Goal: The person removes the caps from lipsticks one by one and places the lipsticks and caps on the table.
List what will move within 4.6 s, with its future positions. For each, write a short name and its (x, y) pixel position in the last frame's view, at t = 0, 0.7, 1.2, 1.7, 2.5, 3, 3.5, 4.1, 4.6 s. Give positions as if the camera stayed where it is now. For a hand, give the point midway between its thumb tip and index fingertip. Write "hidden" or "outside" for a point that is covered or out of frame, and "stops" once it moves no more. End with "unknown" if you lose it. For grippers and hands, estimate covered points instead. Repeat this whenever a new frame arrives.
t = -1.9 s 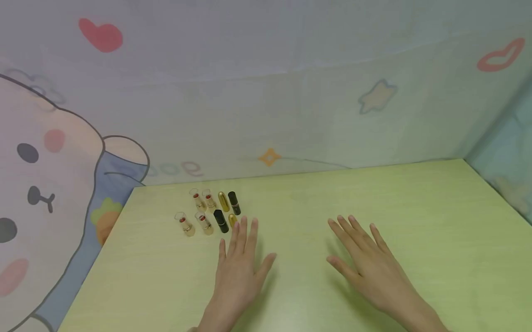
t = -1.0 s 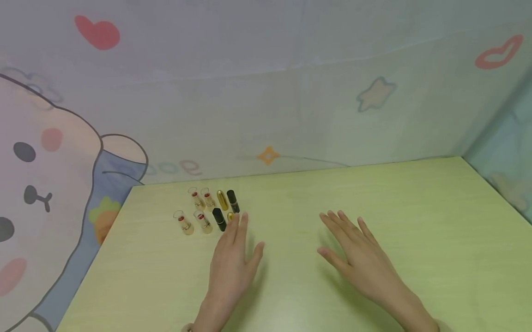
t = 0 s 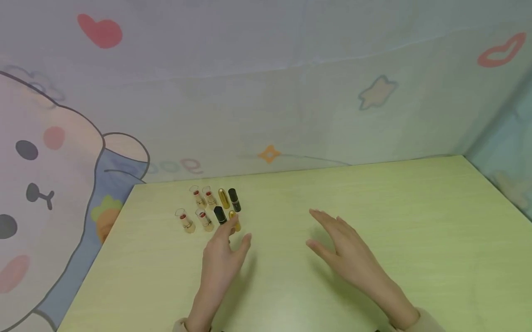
left hand: (252, 220) (245, 220) (244, 221) (243, 222) (241, 222) (242, 221) stops
right hand: (313, 221) (304, 220) (297, 219) (287, 213) (266, 211) (255, 210) (248, 209) (242, 210) (241, 212)

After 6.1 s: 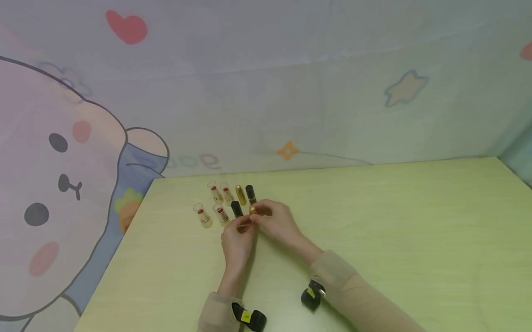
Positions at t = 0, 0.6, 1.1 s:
gold lipstick body: (252, 222) (258, 218) (272, 212)
gold lipstick cap: (253, 210) (259, 205) (273, 201)
left hand: (262, 215) (269, 211) (280, 208)
right hand: (259, 209) (266, 204) (278, 200)

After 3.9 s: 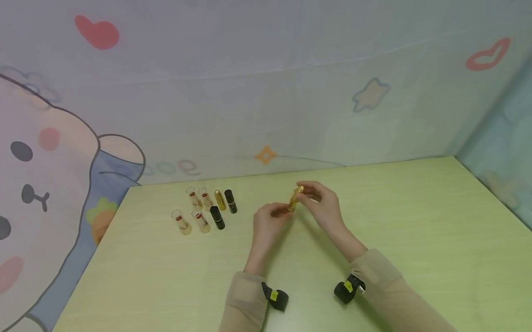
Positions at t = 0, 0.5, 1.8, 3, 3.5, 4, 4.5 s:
gold lipstick body: (292, 206) (293, 203) (301, 200) stops
gold lipstick cap: (299, 191) (308, 191) (320, 199) (320, 203) stops
left hand: (297, 207) (299, 204) (307, 200) stops
right hand: (302, 187) (311, 186) (322, 196) stops

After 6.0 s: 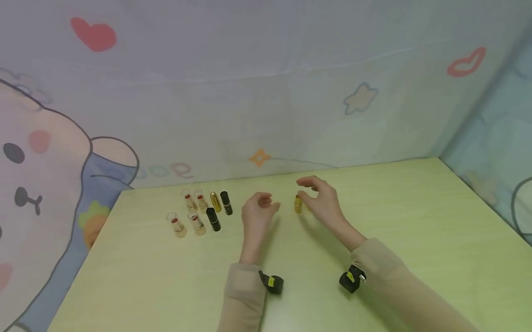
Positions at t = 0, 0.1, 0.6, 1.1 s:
left hand: (282, 197) (281, 198) (268, 204) (254, 213)
right hand: (303, 185) (300, 185) (286, 187) (270, 193)

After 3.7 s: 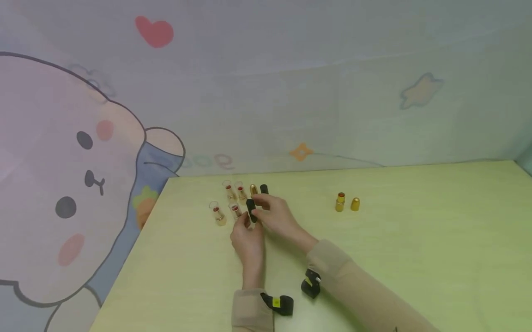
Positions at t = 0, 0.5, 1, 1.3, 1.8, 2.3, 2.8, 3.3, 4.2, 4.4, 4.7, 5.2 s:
black lipstick body: (254, 218) (250, 219) (250, 222) (250, 222) (252, 221) (254, 219) (257, 219) (260, 218) (268, 216) (270, 215) (271, 214) (276, 212)
black lipstick cap: (251, 206) (251, 204) (252, 206) (252, 207) (255, 207) (258, 205) (261, 203) (264, 202) (275, 197) (278, 195) (282, 195) (289, 196)
left hand: (262, 211) (261, 210) (262, 212) (262, 214) (265, 213) (267, 211) (270, 210) (271, 210) (278, 211) stops
right hand: (261, 201) (257, 200) (257, 203) (258, 205) (261, 205) (263, 202) (266, 201) (268, 200) (279, 193) (283, 191) (286, 192) (294, 192)

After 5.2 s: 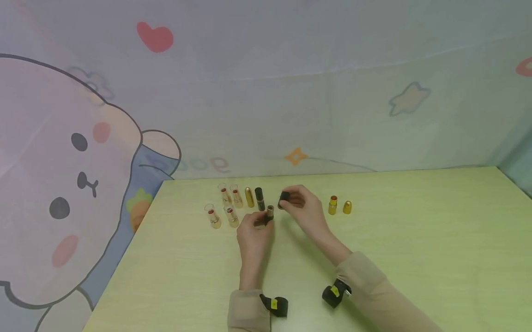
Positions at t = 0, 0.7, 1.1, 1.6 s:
black lipstick body: (270, 214) (277, 213) (285, 212) (295, 212)
black lipstick cap: (283, 198) (300, 201) (309, 201) (331, 203)
left hand: (277, 213) (285, 212) (294, 212) (302, 213)
right hand: (288, 195) (302, 198) (312, 198) (332, 199)

